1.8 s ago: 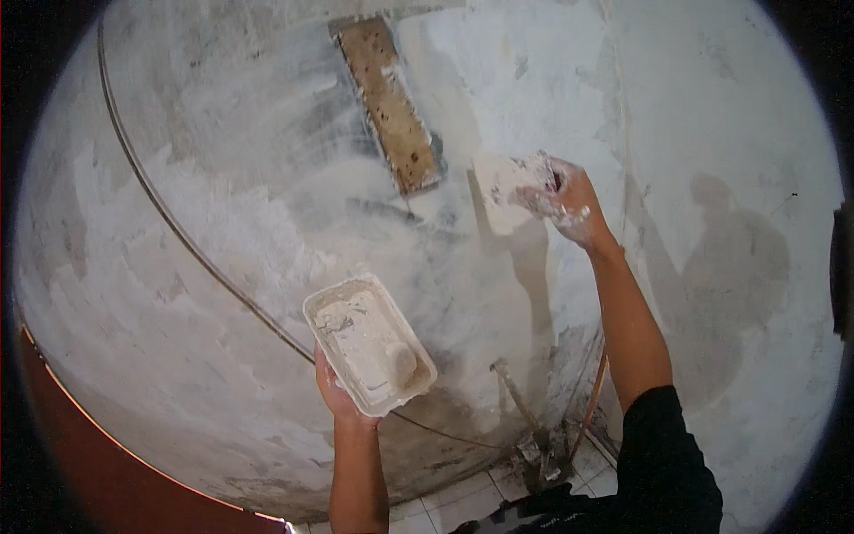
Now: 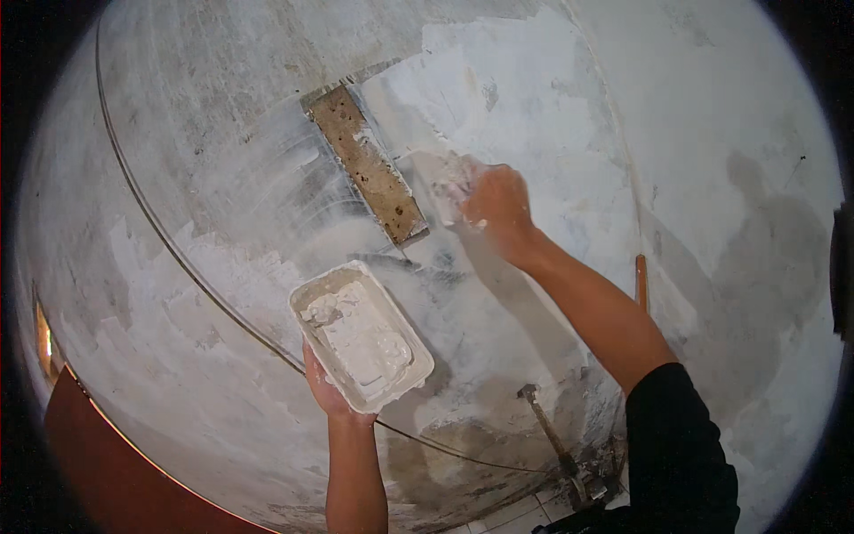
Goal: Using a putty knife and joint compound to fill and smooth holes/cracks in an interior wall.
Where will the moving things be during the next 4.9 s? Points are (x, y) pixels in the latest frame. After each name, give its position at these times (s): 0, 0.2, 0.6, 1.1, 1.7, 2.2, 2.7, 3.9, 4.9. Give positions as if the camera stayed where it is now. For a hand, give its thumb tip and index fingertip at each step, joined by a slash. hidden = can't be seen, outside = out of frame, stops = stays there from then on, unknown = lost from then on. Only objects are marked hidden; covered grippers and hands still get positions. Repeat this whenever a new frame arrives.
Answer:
white plastic tub of joint compound: (360, 336) (343, 334) (327, 344) (401, 275) (363, 284) (349, 299) (366, 298) (322, 299) (334, 291)
wide putty knife: (451, 187) (518, 143) (399, 146) (447, 115) (516, 85) (433, 145) (480, 190) (535, 144) (453, 117)
left hand: (311, 335)/(336, 303) (294, 336)/(318, 304) (273, 342)/(298, 309) (337, 270)/(370, 233) (303, 282)/(336, 239) (292, 301)/(320, 264) (314, 300)/(339, 266) (274, 304)/(298, 268) (275, 287)/(306, 248)
right hand: (446, 187)/(475, 184) (500, 149)/(532, 151) (401, 145)/(424, 117) (443, 114)/(464, 103) (507, 91)/(531, 78) (437, 151)/(462, 140) (477, 193)/(494, 172) (528, 150)/(545, 134) (451, 123)/(471, 99)

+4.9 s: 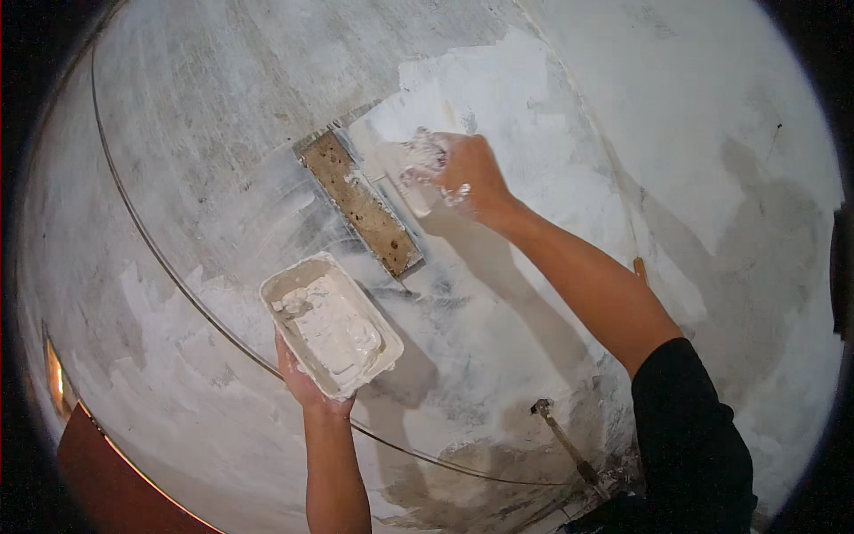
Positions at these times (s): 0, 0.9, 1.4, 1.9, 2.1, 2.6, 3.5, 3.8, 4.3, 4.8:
white plastic tub of joint compound: (330, 326) (321, 326) (326, 335) (331, 346) (344, 328) (342, 315) (311, 340) (289, 333) (279, 328) (276, 343)
wide putty knife: (416, 167) (396, 186) (458, 160) (392, 192) (402, 188) (450, 183) (462, 186) (366, 174) (423, 140) (338, 212)
right hand: (414, 173)/(431, 147) (390, 195)/(410, 167) (464, 163)/(489, 152) (391, 196)/(416, 179) (401, 192)/(425, 182) (447, 185)/(464, 171) (454, 190)/(473, 172) (362, 175)/(388, 156) (416, 138)/(440, 123) (339, 224)/(359, 200)

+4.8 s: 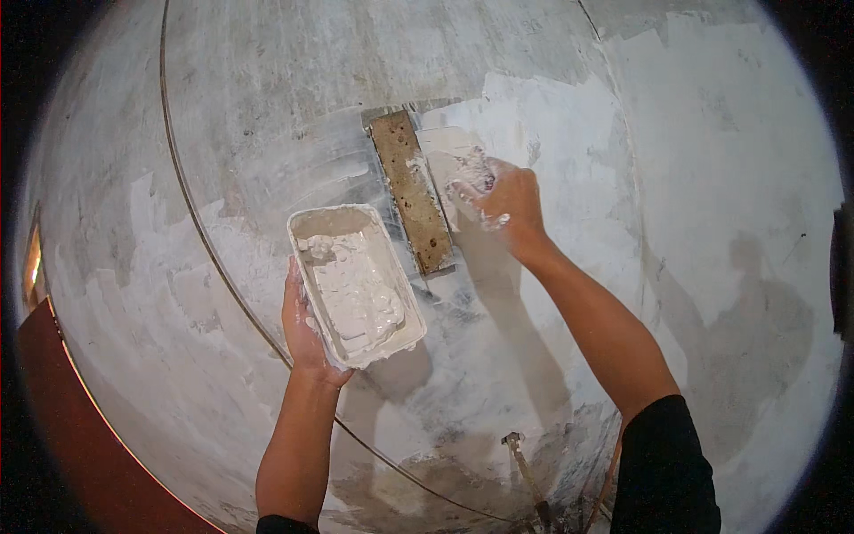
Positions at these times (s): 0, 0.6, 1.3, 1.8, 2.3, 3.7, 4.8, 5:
white plastic tub of joint compound: (355, 286) (321, 312) (344, 353) (366, 393) (413, 443) (420, 470) (392, 462) (397, 461)
wide putty knife: (460, 174) (487, 219) (530, 262) (521, 300) (454, 447) (444, 451) (404, 429) (412, 434)
left hand: (293, 261)/(338, 238) (264, 297)/(296, 271) (295, 337)/(326, 316) (321, 382)/(347, 362) (379, 438)/(402, 424) (388, 468)/(401, 457) (364, 450)/(387, 444) (369, 450)/(389, 442)
right hand: (461, 185)/(482, 171) (484, 218)/(505, 205) (530, 260)/(546, 253) (522, 298)/(534, 293) (458, 428)/(451, 432) (447, 440)/(435, 443) (406, 437)/(409, 428) (416, 438)/(425, 431)

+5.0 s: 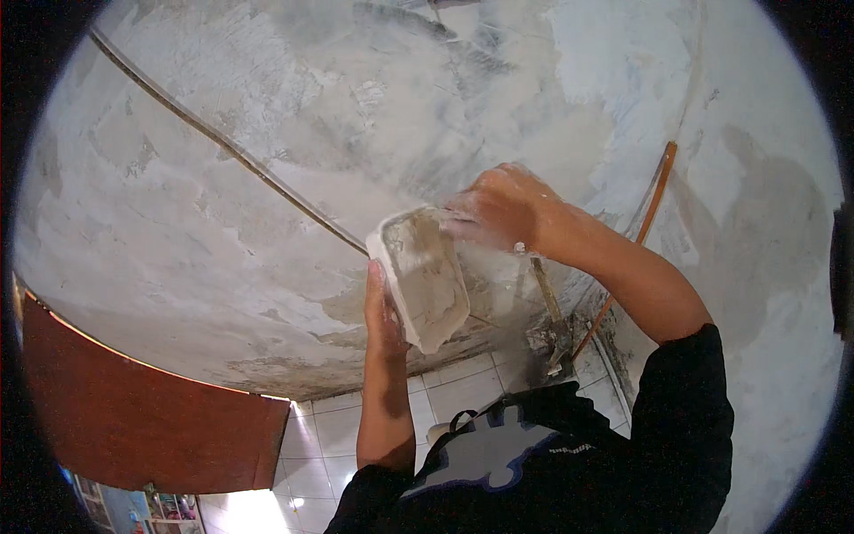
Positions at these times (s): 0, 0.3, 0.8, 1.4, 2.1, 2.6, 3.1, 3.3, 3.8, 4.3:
white plastic tub of joint compound: (420, 278) (412, 264) (433, 280) (482, 273) (474, 263) (451, 270) (453, 271) (450, 271) (438, 268) (436, 272)
wide putty knife: (447, 220) (481, 263) (492, 296) (528, 301) (505, 300) (520, 286) (520, 257) (508, 255) (496, 253) (506, 263)
left hand: (366, 262)/(402, 241) (359, 259)/(387, 228) (378, 265)/(407, 237) (443, 270)/(457, 247) (437, 276)/(442, 243) (413, 278)/(435, 247) (406, 271)/(432, 244) (408, 266)/(437, 245) (397, 264)/(425, 242) (398, 267)/(428, 245)
right hand: (456, 226)/(470, 212) (471, 255)/(485, 239) (492, 280)/(498, 271) (531, 288)/(531, 292) (517, 295)/(509, 281) (538, 259)/(518, 260) (538, 247)/(536, 247) (532, 234)/(524, 236) (514, 231)/(507, 235) (526, 236)/(521, 241)

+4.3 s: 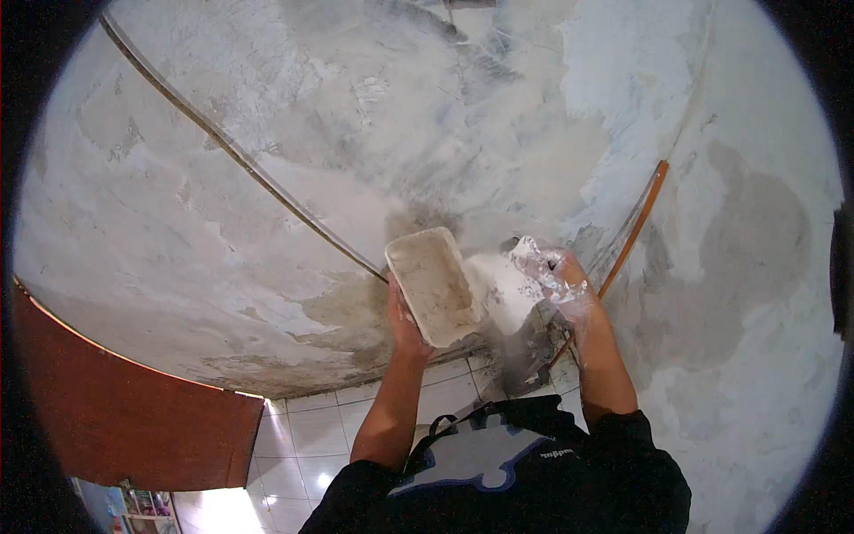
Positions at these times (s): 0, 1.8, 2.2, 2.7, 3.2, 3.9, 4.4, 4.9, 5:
white plastic tub of joint compound: (434, 286) (428, 299) (365, 323) (299, 358) (351, 333) (336, 327) (352, 330) (322, 331) (325, 323)
wide putty knife: (508, 282) (513, 291) (475, 299) (441, 277) (485, 284) (488, 247) (504, 290) (494, 248) (476, 248)
left hand: (394, 279)/(425, 257) (387, 281)/(421, 264) (321, 305)/(352, 290) (255, 335)/(287, 320) (292, 311)/(330, 291) (283, 310)/(315, 284) (294, 318)/(330, 288) (274, 311)/(305, 292) (276, 306)/(307, 284)
right hand: (532, 255)/(525, 259) (537, 299)/(530, 284) (476, 313)/(475, 304) (435, 276)/(440, 283) (458, 304)/(462, 310) (459, 256)/(469, 267) (488, 301)/(491, 301) (479, 258)/(485, 267) (462, 256)/(469, 261)

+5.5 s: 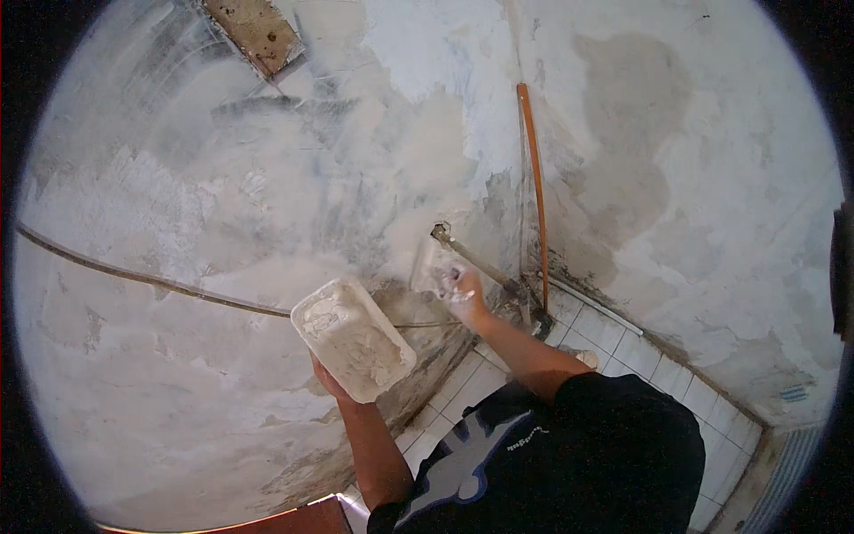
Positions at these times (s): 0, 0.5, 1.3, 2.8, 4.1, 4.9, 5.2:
white plastic tub of joint compound: (352, 339) (340, 333) (387, 275) (412, 252) (378, 273) (405, 271) (423, 271)
wide putty knife: (435, 270) (449, 227) (429, 218) (464, 201) (467, 230) (435, 234) (426, 231)
left hand: (307, 353)/(324, 322) (299, 341)/(315, 313) (353, 276)/(371, 256) (377, 268)/(381, 247) (347, 301)/(353, 267) (372, 283)/(385, 261) (386, 282)/(398, 265)
right hand: (435, 280)/(431, 272) (459, 215)/(450, 216) (456, 218)/(445, 202) (475, 187)/(478, 186) (491, 231)/(493, 223) (466, 249)/(457, 242) (456, 241)/(453, 235)

